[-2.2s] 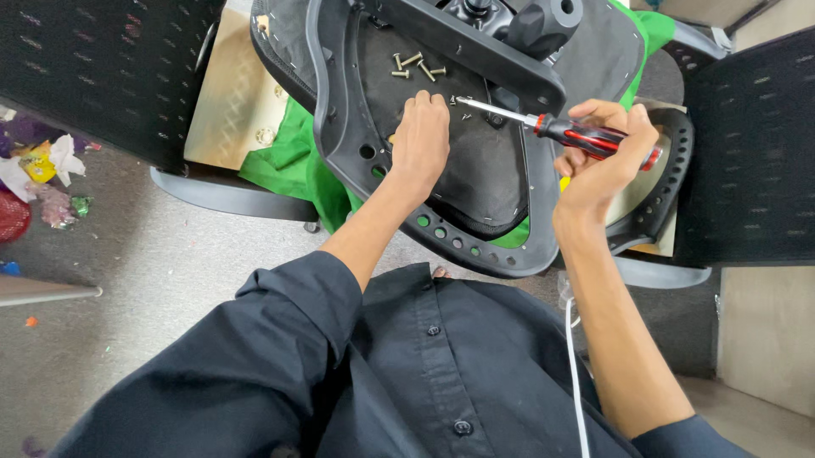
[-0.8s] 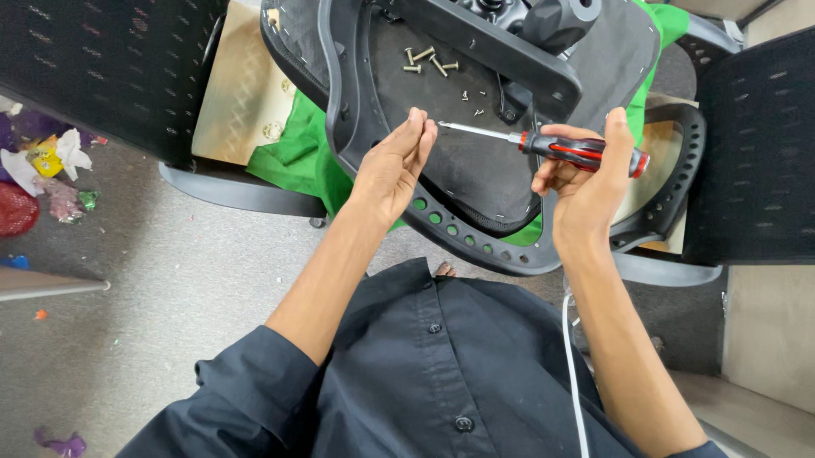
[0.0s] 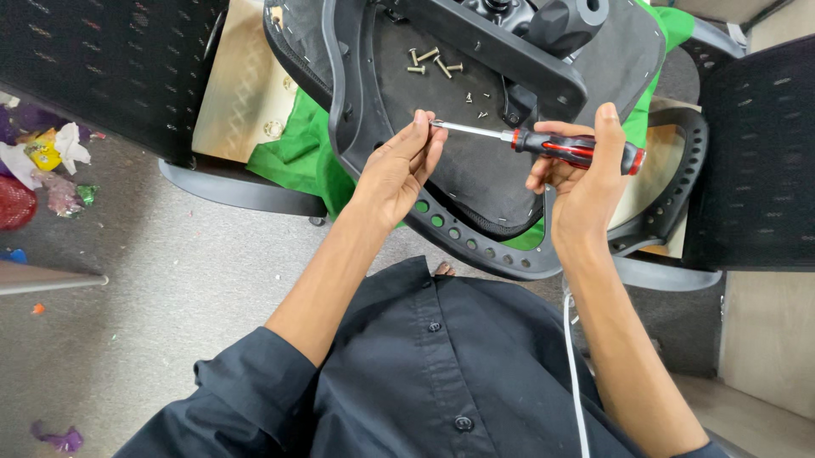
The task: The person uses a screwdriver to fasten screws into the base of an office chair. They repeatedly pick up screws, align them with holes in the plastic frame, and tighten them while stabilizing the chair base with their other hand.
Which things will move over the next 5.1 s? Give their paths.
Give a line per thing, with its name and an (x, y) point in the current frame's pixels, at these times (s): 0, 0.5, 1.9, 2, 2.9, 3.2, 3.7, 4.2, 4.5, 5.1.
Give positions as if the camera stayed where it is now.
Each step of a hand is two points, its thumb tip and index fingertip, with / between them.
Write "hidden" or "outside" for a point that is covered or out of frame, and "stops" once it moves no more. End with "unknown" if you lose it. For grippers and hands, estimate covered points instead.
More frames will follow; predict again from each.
red and black screwdriver: (545, 144) (535, 146) (569, 137) (570, 134) (563, 150) (533, 148) (520, 149) (493, 138) (471, 131) (442, 141)
small metal screw: (432, 122) (427, 119) (445, 108) (441, 125) (452, 202) (444, 208) (442, 211) stops
left hand: (420, 118)/(434, 121) (416, 114)/(429, 117) (363, 149)/(340, 151) (371, 160)/(341, 160) (430, 207)/(427, 198) (429, 209)/(424, 199) (431, 210)/(422, 201) (430, 208)/(430, 202) stops
right hand: (618, 111)/(545, 134) (566, 133)/(533, 132) (560, 139)/(563, 122) (570, 130)/(566, 120) (536, 142)/(538, 148) (501, 146)/(509, 151) (491, 149)/(500, 152) (464, 152)/(494, 153) (442, 155)/(484, 149) (432, 179)/(434, 149)

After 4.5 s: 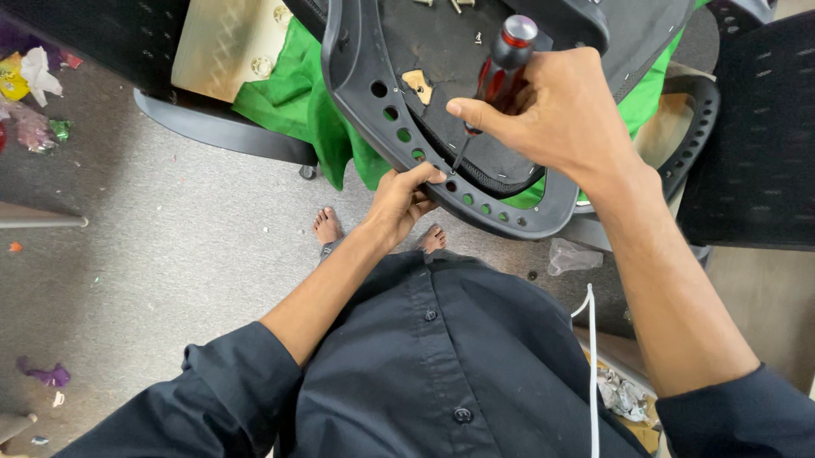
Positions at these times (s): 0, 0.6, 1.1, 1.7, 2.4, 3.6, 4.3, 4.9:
red and black screwdriver: (494, 87) (462, 95) (473, 95) (461, 90) (471, 108) (444, 102) (446, 91) (451, 71)
left hand: (437, 176)/(439, 171) (438, 175)/(438, 169) (438, 172)/(438, 168) (435, 170)/(436, 170) (435, 169)/(433, 166) (432, 167)/(429, 162) (435, 157)/(427, 153) (428, 143)/(420, 146)
right hand: (461, 111)/(506, 108) (447, 137)/(452, 104) (433, 128)/(460, 107) (441, 137)/(443, 108) (440, 143)/(436, 117) (437, 143)/(437, 113) (428, 137)/(427, 89) (435, 115)/(434, 77)

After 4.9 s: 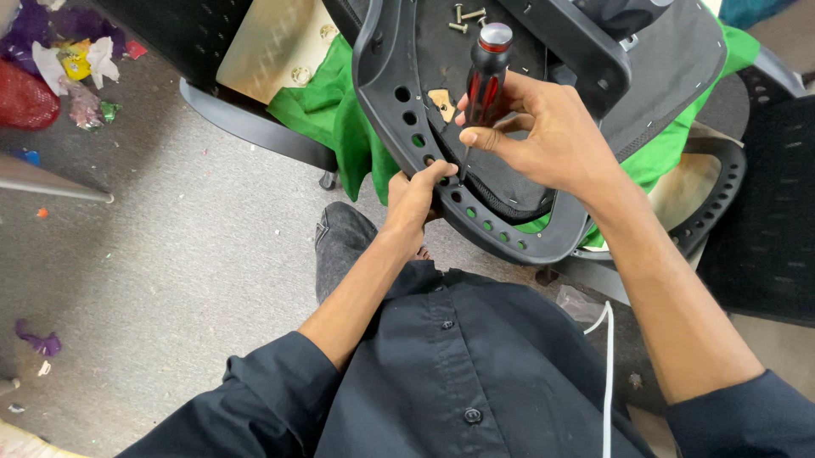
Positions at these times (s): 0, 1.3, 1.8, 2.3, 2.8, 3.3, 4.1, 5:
red and black screwdriver: (483, 99) (494, 93) (498, 94) (503, 111) (500, 99) (481, 102) (479, 117) (481, 118)
right hand: (462, 137)/(466, 103) (457, 131)/(472, 98) (464, 139)/(483, 114) (442, 145)/(509, 146) (451, 135)/(466, 116) (452, 150)/(469, 121) (444, 153)/(450, 133) (481, 18)/(476, 83)

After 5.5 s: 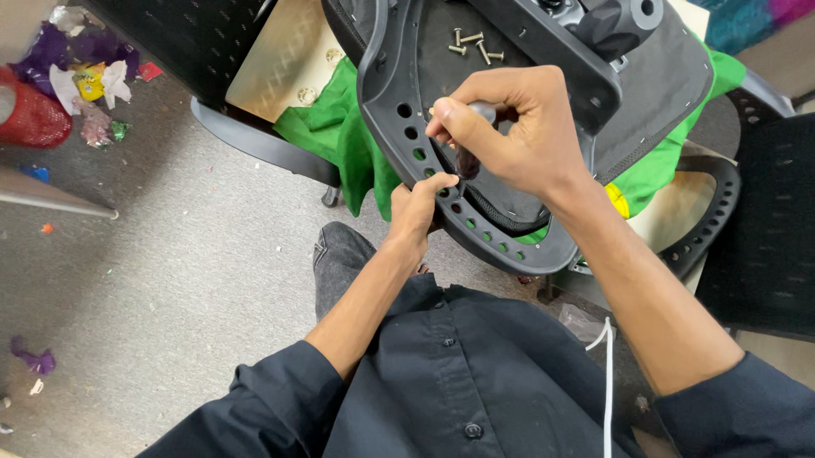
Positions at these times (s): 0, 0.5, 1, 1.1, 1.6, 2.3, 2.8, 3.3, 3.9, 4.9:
red and black screwdriver: (471, 153) (475, 139) (480, 133) (474, 144) (479, 126) (478, 145) (483, 132) (479, 130) (469, 143) (468, 161)
right hand: (443, 103)/(435, 119) (439, 98)/(473, 141) (482, 64)/(468, 137) (464, 94)/(467, 157) (491, 62)/(478, 133) (480, 109)/(460, 156) (490, 81)/(483, 143) (474, 76)/(469, 139) (458, 89)/(462, 144) (461, 126)/(437, 173)

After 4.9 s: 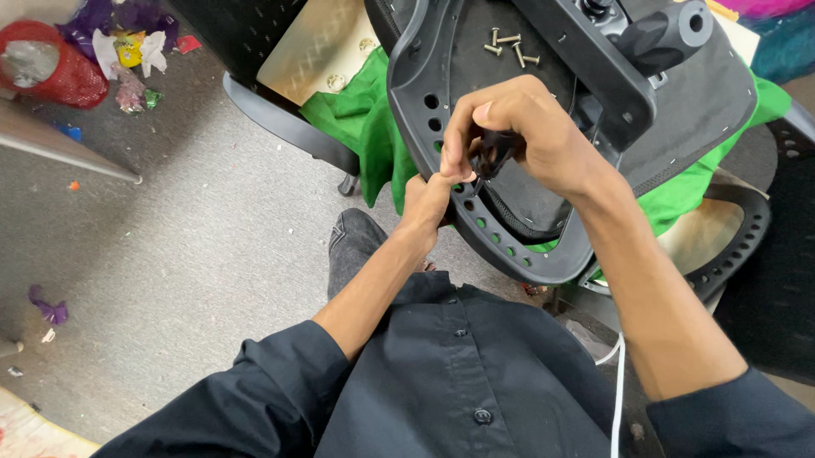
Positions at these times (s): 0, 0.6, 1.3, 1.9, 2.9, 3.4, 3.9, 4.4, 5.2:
red and black screwdriver: (492, 150) (515, 124) (511, 123) (489, 119) (511, 128) (495, 134) (499, 124) (509, 115) (490, 120)
right hand: (489, 113)/(460, 160) (537, 62)/(518, 126) (499, 72)/(512, 131) (505, 56)/(472, 108) (503, 91)/(528, 143) (489, 55)/(491, 132) (449, 149)/(488, 165) (464, 97)/(487, 139) (475, 150)/(478, 104)

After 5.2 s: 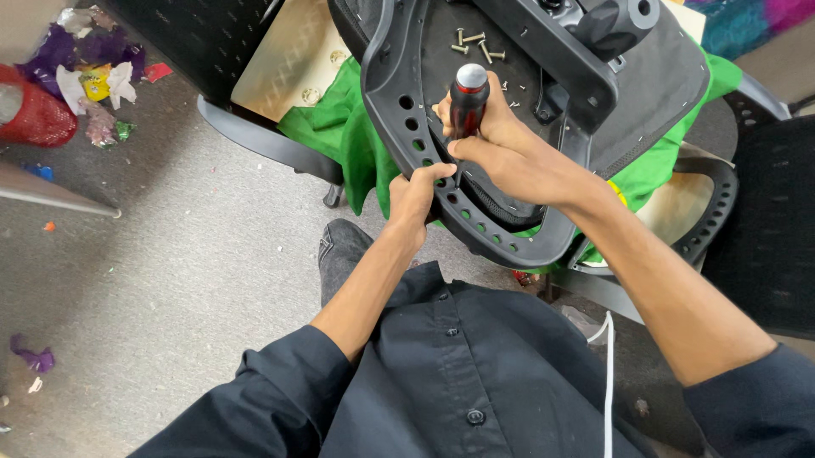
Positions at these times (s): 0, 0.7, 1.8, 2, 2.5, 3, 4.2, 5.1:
red and black screwdriver: (465, 121) (464, 118) (498, 121) (488, 127) (482, 124) (478, 123) (473, 115) (478, 131)
right hand: (453, 151)/(452, 106) (446, 153)/(461, 115) (508, 140)/(490, 121) (489, 149)/(494, 138) (492, 146)/(478, 115) (483, 147)/(481, 132) (461, 131)/(483, 131) (489, 145)/(477, 133)

